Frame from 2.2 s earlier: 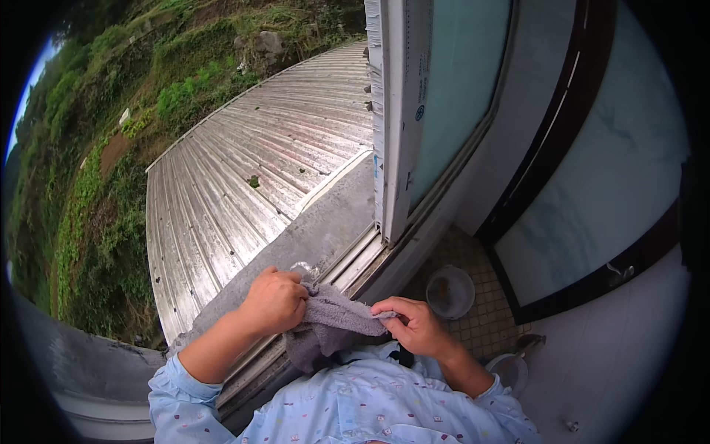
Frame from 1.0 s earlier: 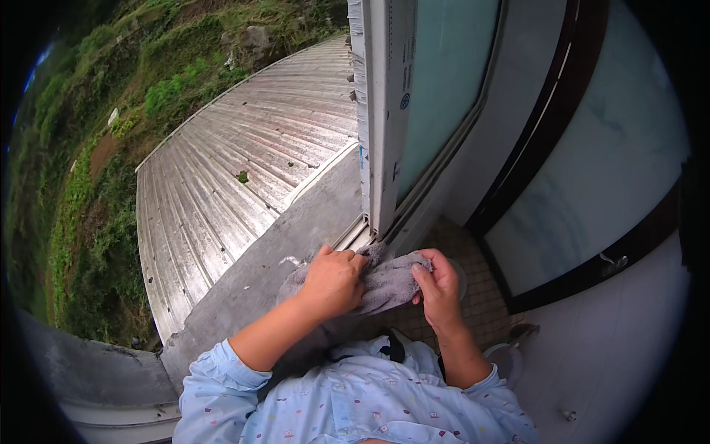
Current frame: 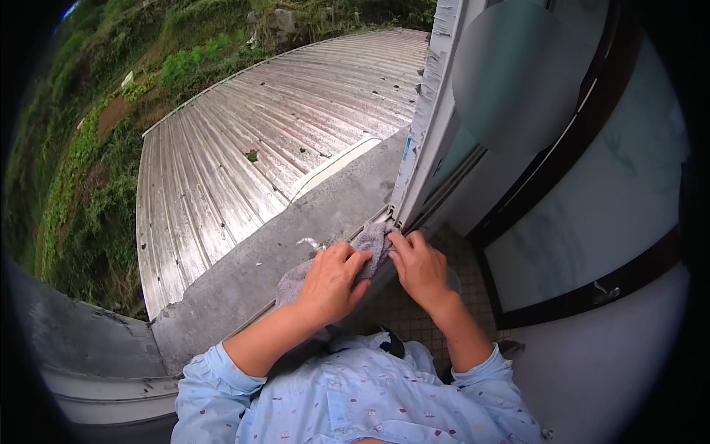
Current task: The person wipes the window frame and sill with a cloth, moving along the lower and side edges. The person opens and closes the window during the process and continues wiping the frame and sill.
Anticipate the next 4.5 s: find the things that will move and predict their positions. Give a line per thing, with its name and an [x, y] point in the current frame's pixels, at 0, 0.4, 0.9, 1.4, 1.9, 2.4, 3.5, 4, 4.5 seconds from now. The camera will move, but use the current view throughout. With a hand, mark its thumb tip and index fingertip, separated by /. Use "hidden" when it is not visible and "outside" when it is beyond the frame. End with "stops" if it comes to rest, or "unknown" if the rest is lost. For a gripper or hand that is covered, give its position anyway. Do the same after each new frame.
gray terry cloth: [357, 258] [350, 255] [349, 275] [352, 259] [337, 292] [342, 292] [348, 281] [334, 292] [311, 308]
left hand: [364, 283]/[369, 256] [367, 286]/[375, 260] [347, 290]/[352, 286] [358, 280]/[370, 261] [329, 286]/[328, 282] [342, 287]/[344, 276] [351, 275]/[354, 249] [327, 283]/[333, 277] [292, 326]/[298, 319]
right hand: [393, 254]/[393, 239] [393, 253]/[395, 248] [370, 277]/[372, 273] [393, 243]/[399, 243] [353, 284]/[359, 286] [371, 268]/[375, 270] [384, 240]/[388, 240] [368, 256]/[374, 255] [324, 305]/[331, 296]

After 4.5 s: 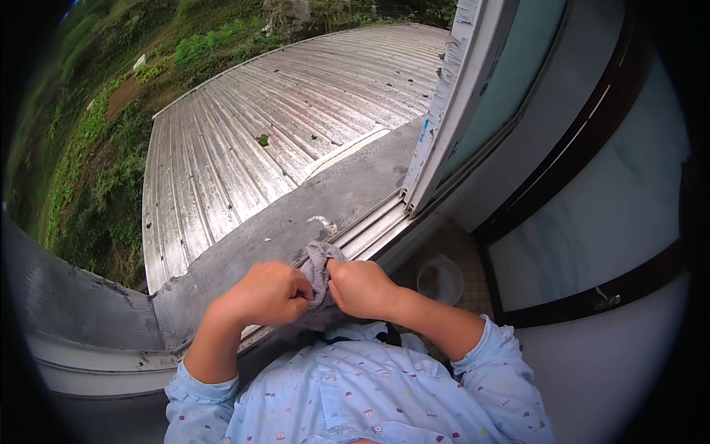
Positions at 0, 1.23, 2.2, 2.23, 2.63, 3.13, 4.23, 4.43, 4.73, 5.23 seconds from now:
gray terry cloth: [317, 286] [182, 324] [220, 339] [220, 339] [235, 312] [238, 297] [134, 368] [132, 363] [204, 368] [203, 328]
left hand: [296, 304]/[303, 297] [181, 351]/[157, 340] [213, 378]/[184, 369] [214, 381]/[187, 376] [226, 378]/[223, 381] [219, 384]/[209, 380] [239, 386]/[236, 382] [243, 386]/[239, 382] [244, 384]/[242, 381] [246, 379]/[244, 375]
right hand: [330, 285]/[337, 277] [203, 241]/[195, 238] [238, 306]/[226, 302] [230, 316]/[217, 311] [211, 364]/[200, 365] [209, 365]/[202, 363] [108, 348]/[95, 339] [151, 368]/[133, 362] [197, 347]/[187, 348] [176, 309]/[164, 314]

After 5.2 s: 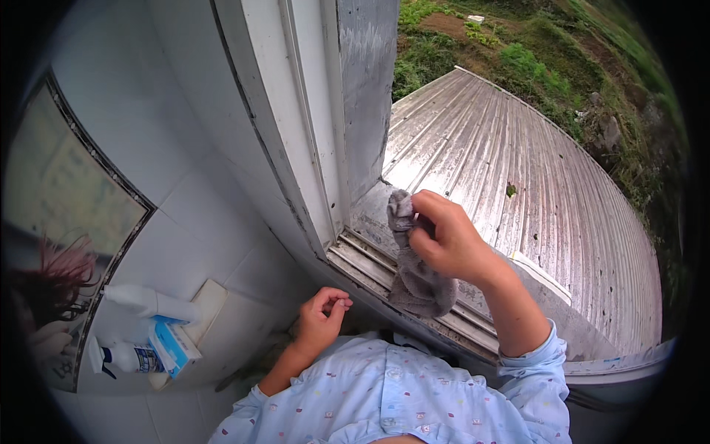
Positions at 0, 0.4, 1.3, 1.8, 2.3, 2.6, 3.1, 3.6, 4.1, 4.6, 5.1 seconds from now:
gray terry cloth: [419, 269] [374, 265] [437, 298] [431, 269] [422, 304] [431, 264] [428, 270] [427, 279] [463, 290] [432, 278] [433, 279]
left hand: [340, 300]/[344, 297] [342, 299]/[345, 296] [397, 303]/[398, 288] [344, 286]/[342, 279] [344, 291]/[346, 287] [343, 292]/[345, 288] [339, 292]/[340, 289] [341, 294]/[344, 289] [346, 298]/[348, 295] [341, 300]/[344, 294] [334, 299]/[337, 295]
right hand: [419, 230]/[407, 218] [362, 254]/[360, 244] [434, 291]/[431, 287] [353, 258]/[343, 246] [395, 279]/[390, 276] [357, 255]/[347, 244] [349, 269]/[336, 256] [349, 284]/[347, 272] [438, 327]/[430, 318] [348, 271]/[338, 257] [357, 274]/[349, 263]

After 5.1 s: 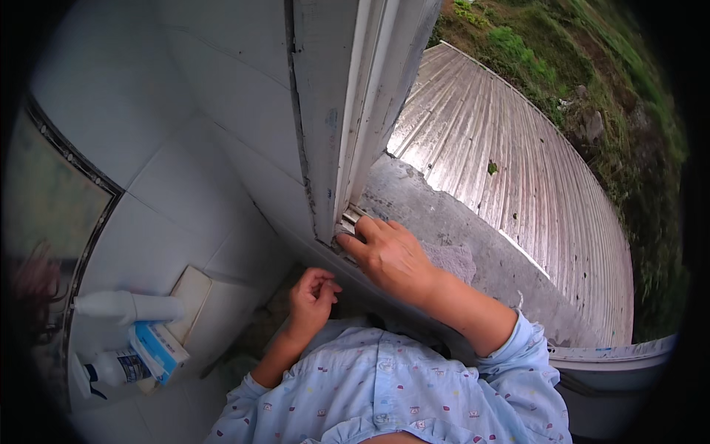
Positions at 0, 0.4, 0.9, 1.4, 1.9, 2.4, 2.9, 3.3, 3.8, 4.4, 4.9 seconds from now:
gray terry cloth: [444, 264] [448, 269] [456, 275] [412, 276] [452, 279] [436, 271] [438, 269] [443, 270] [442, 275] [464, 280] [446, 298]
left hand: [328, 281]/[332, 276] [333, 278]/[336, 274] [339, 288]/[341, 282] [360, 279]/[361, 268] [356, 283]/[360, 268] [332, 280]/[334, 270] [332, 275]/[336, 269] [332, 273]/[335, 268] [334, 274]/[338, 268] [344, 283]/[349, 278] [343, 288]/[348, 283]
right hand: [360, 257]/[352, 245] [380, 276]/[379, 269] [421, 293]/[410, 282] [420, 261]/[395, 244] [370, 288]/[367, 261] [348, 242]/[349, 237] [356, 252]/[353, 246] [353, 256]/[344, 245] [358, 267]/[360, 260] [418, 311]/[420, 305] [443, 272]/[437, 265]

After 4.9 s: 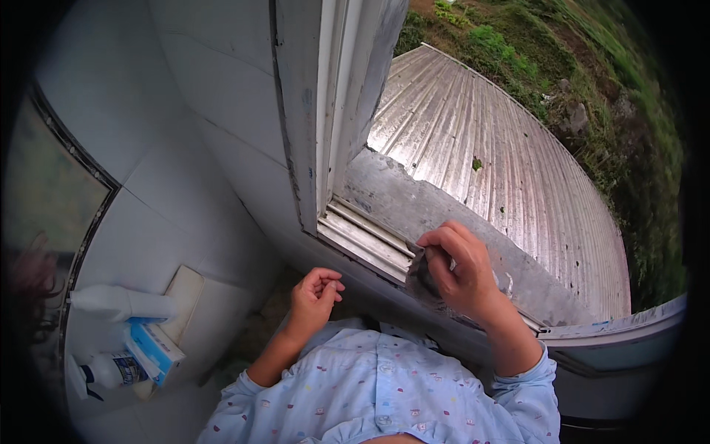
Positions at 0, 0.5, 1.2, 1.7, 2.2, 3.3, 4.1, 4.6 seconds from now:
gray terry cloth: [433, 280] [434, 265] [433, 268] [435, 267] [443, 270] [434, 260] [424, 267] [429, 273]
left hand: [333, 281]/[337, 276] [319, 278]/[323, 273] [315, 274]/[319, 269] [324, 277]/[331, 270] [333, 278]/[338, 272] [338, 278]/[338, 273] [368, 274]/[370, 257] [408, 294]/[403, 283]
right hand: [428, 255]/[421, 247] [341, 231]/[333, 224] [343, 260]/[339, 240] [337, 254]/[329, 237] [332, 258]/[321, 233] [330, 228]/[327, 218] [462, 257]/[467, 247] [416, 192]/[424, 189]

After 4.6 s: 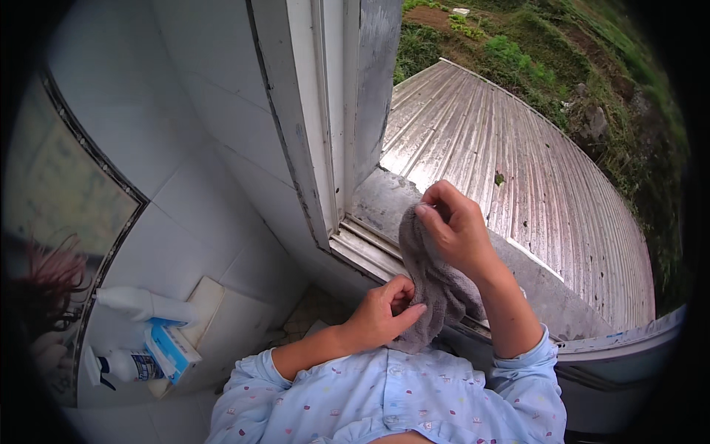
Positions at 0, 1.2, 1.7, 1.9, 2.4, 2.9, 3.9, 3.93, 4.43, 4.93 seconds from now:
gray terry cloth: [435, 286] [424, 289] [421, 289] [424, 284] [427, 278] stops
left hand: [417, 308]/[412, 297] [379, 293]/[376, 287] [377, 293]/[374, 286] [378, 294]/[375, 286] [375, 297]/[375, 286] [378, 299]/[377, 290] [370, 300]/[371, 288] [370, 299]/[371, 287] [370, 302]/[369, 295] [368, 303]/[366, 294]
right hand: [420, 209]/[428, 205] [375, 267]/[364, 253] [369, 263]/[353, 245] [360, 258]/[348, 243] [353, 253]/[341, 243] [345, 259]/[338, 249] [346, 261]/[337, 247] [346, 261]/[337, 247] [342, 261]/[340, 247] [349, 251]/[339, 236]

